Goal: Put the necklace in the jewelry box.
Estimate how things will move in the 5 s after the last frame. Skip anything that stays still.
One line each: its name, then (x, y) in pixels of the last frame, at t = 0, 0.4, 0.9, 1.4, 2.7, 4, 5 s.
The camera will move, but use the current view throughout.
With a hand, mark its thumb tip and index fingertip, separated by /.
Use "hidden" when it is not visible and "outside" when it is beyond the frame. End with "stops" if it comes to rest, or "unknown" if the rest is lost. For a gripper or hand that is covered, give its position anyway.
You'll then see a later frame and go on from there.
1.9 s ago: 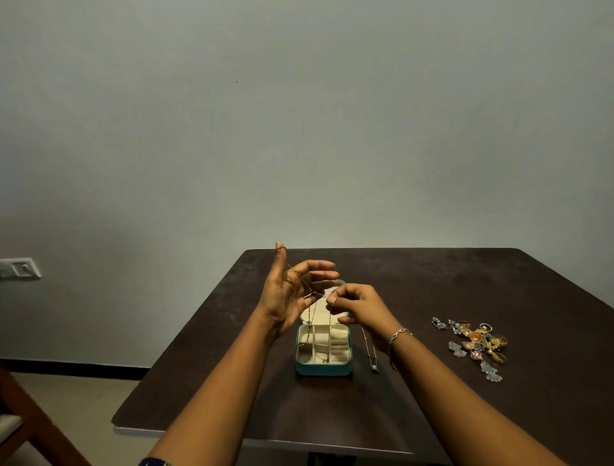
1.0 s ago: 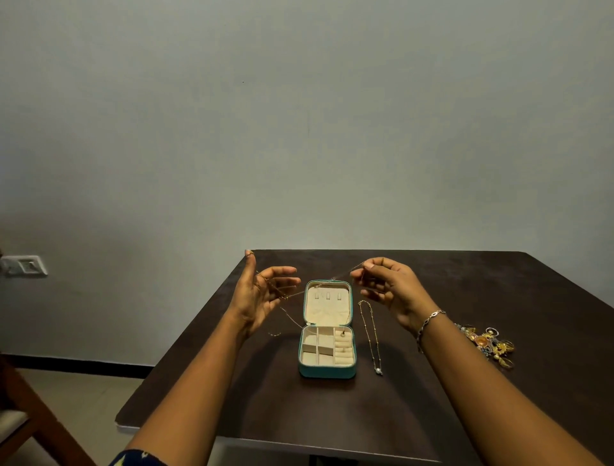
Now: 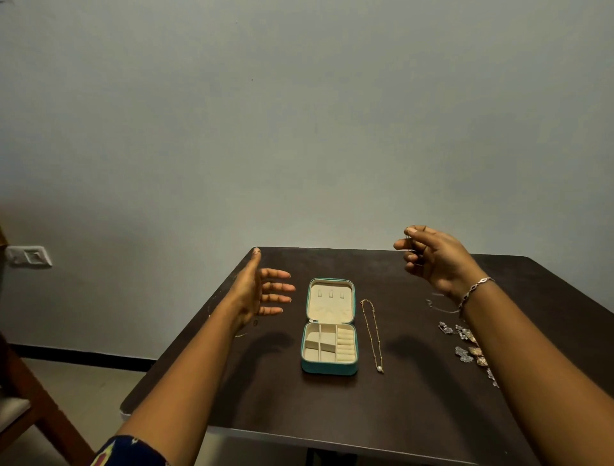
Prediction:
ring pendant necklace: (427, 283) (391, 293) (383, 298) (393, 300) (404, 303) (400, 338) (403, 332)
plain gold chain necklace: (242, 312) (323, 296) (323, 337) hidden (326, 339) stops
left hand: (259, 250)/(291, 279) (305, 238)/(320, 265) (330, 316)/(333, 323) (394, 308)/(399, 304) (382, 239)/(383, 241) (387, 298)/(391, 302) (322, 299)/(325, 304)
right hand: (405, 230)/(408, 233) (406, 228)/(407, 231) (400, 246)/(401, 247) (399, 261)/(399, 264) (432, 372)/(436, 354) (406, 375)/(403, 357) (408, 364)/(410, 365)

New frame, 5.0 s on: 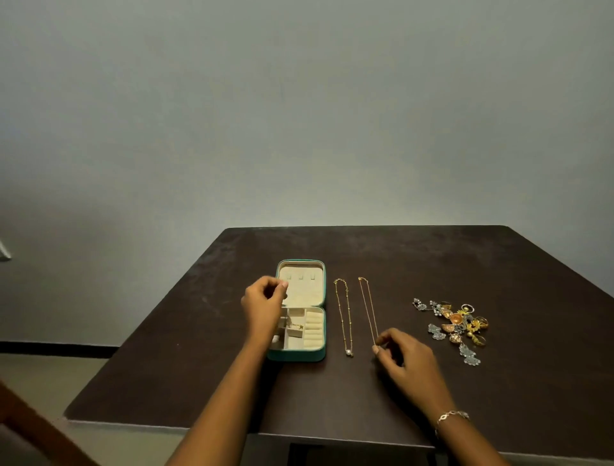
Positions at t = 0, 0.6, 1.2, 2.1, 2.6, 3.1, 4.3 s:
plain gold chain necklace: (290, 325) (290, 325) (287, 323) (287, 302) (293, 279) (343, 261) (388, 282)
left hand: (283, 282)/(286, 288) (273, 318)/(277, 312) (273, 321)/(278, 314) (288, 280)/(290, 270) (287, 292)/(291, 289) (308, 316)/(311, 318) (318, 241)/(328, 233)
right hand: (374, 346)/(376, 347) (307, 305)/(303, 304) (289, 309)/(292, 308) (292, 267)/(288, 271) (320, 217)/(317, 219) (361, 181)/(360, 179) (468, 339)/(463, 334)

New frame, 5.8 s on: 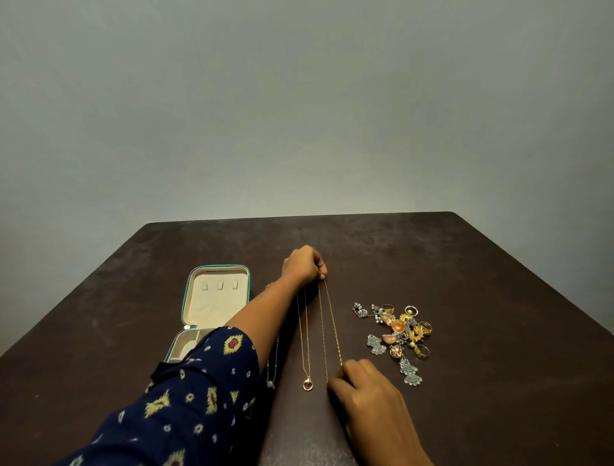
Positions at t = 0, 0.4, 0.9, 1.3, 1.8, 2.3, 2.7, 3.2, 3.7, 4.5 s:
pearl pendant necklace: (273, 356) (273, 356) (273, 356) (273, 356) (273, 356) (273, 356) (273, 356) (273, 356) (272, 332) (278, 323)
plain gold chain necklace: (330, 327) (331, 327) (318, 338) stops
left hand: (318, 277)/(324, 276) (323, 259)/(323, 262) (239, 281)/(246, 288) (155, 356)/(156, 353) (176, 360)/(171, 351) (167, 366)/(170, 359) (156, 361)/(160, 353) (256, 264)/(268, 259) (274, 270)/(278, 271) (285, 261)/(281, 256)
right hand: (343, 396)/(340, 397) (348, 393)/(336, 390) (346, 406)/(336, 383) (323, 425)/(313, 408) (262, 456)/(253, 434) (284, 399)/(280, 391) (273, 415)/(260, 394) (269, 406)/(259, 396) (271, 400)/(260, 399) (276, 407)/(264, 392)

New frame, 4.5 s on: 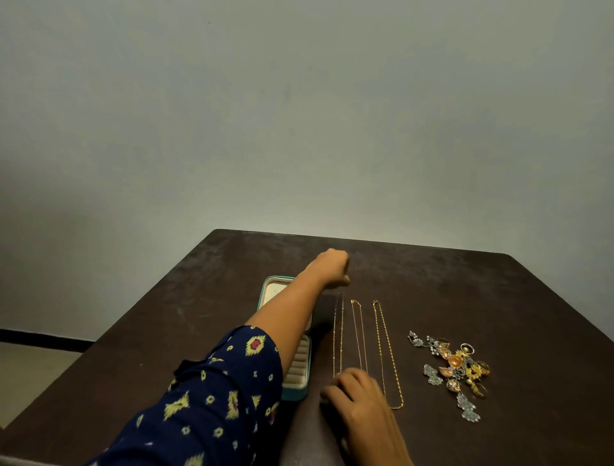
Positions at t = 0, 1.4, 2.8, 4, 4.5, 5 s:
pearl pendant necklace: (339, 336) (335, 396) (347, 389) (343, 322) (293, 296) (275, 306)
left hand: (345, 279)/(341, 274) (321, 338)/(333, 330) (329, 341)/(334, 335) (256, 308)/(256, 299) (262, 307)/(263, 292) (259, 305)/(264, 291)
right hand: (332, 414)/(324, 398) (354, 414)/(340, 359) (376, 463)/(362, 430) (345, 294)/(340, 302) (295, 268)/(288, 275) (272, 279)/(270, 286)

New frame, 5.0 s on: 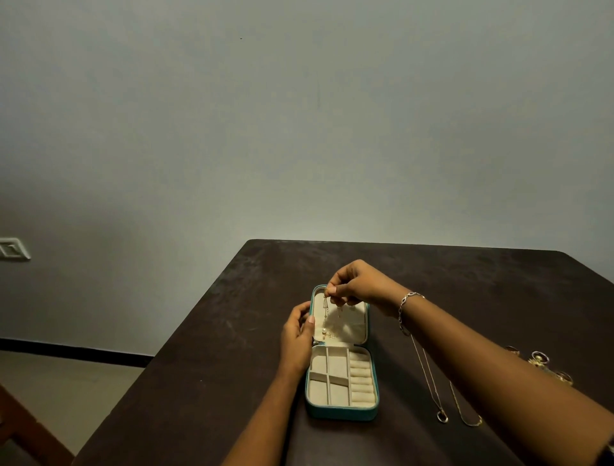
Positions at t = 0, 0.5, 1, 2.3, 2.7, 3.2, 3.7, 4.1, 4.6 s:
pearl pendant necklace: (332, 318) (327, 323) (327, 324) (322, 328) stops
ring pendant necklace: (429, 378) (429, 378) (429, 378) (429, 378) (429, 378) (429, 378) (444, 362) (440, 360) (446, 352)
left hand: (311, 316)/(315, 302) (311, 318)/(316, 304) (312, 318)/(318, 303) (307, 314)/(307, 299) (304, 318)/(301, 304) (377, 283)/(378, 275) (400, 302)/(400, 298) (401, 302)/(395, 296) (393, 286)/(402, 290)
right hand: (328, 290)/(326, 297) (324, 287)/(323, 283) (326, 316)/(325, 303) (443, 371)/(430, 364) (443, 415)/(437, 405) (435, 421)/(434, 413) (441, 422)/(442, 426) stops

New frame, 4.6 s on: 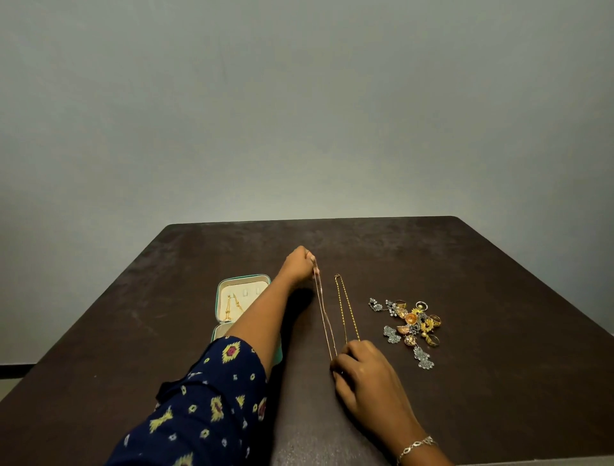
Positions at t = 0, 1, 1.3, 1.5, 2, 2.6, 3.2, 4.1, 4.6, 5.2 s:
teal jewelry box: (242, 321) (242, 321) (242, 321) (242, 321) (242, 321) (242, 321) (242, 321) (242, 321) (249, 324) (255, 327)
ring pendant necklace: (324, 312) (317, 312) (309, 318) (306, 322) (328, 340) (346, 340) (348, 334) (326, 333) (340, 302) (284, 284)
left hand: (305, 258)/(312, 262) (284, 256)/(298, 256) (282, 262)/(303, 264) (284, 274)/(297, 261) (314, 287)/(327, 291) (353, 323)/(352, 319) (348, 306)/(359, 301) (298, 324)/(307, 316) (209, 298)/(209, 297) (230, 304)/(231, 286)
right hand: (335, 373)/(337, 376) (337, 375)/(343, 378) (327, 394)/(328, 398) (320, 398)/(317, 396) (353, 352)/(338, 311) (348, 368)/(345, 307) (341, 370)/(339, 356) (355, 321)/(347, 329) (337, 263)/(336, 276) (278, 251)/(270, 259)

